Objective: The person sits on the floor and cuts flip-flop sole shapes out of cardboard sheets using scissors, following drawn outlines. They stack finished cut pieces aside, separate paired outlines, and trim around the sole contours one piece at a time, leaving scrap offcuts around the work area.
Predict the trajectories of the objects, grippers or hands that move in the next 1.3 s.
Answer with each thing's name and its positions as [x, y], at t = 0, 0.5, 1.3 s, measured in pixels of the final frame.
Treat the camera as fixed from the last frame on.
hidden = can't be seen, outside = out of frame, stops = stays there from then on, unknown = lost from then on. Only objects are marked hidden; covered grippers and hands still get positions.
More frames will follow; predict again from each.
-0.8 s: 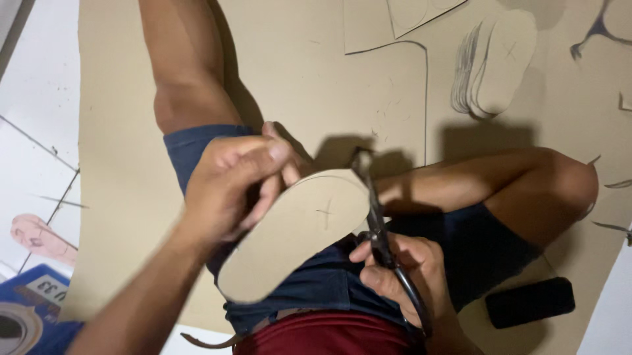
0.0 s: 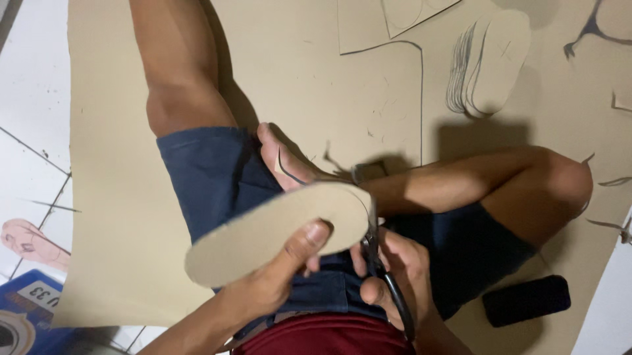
cardboard sole piece: [279, 231] [279, 221] [276, 212]

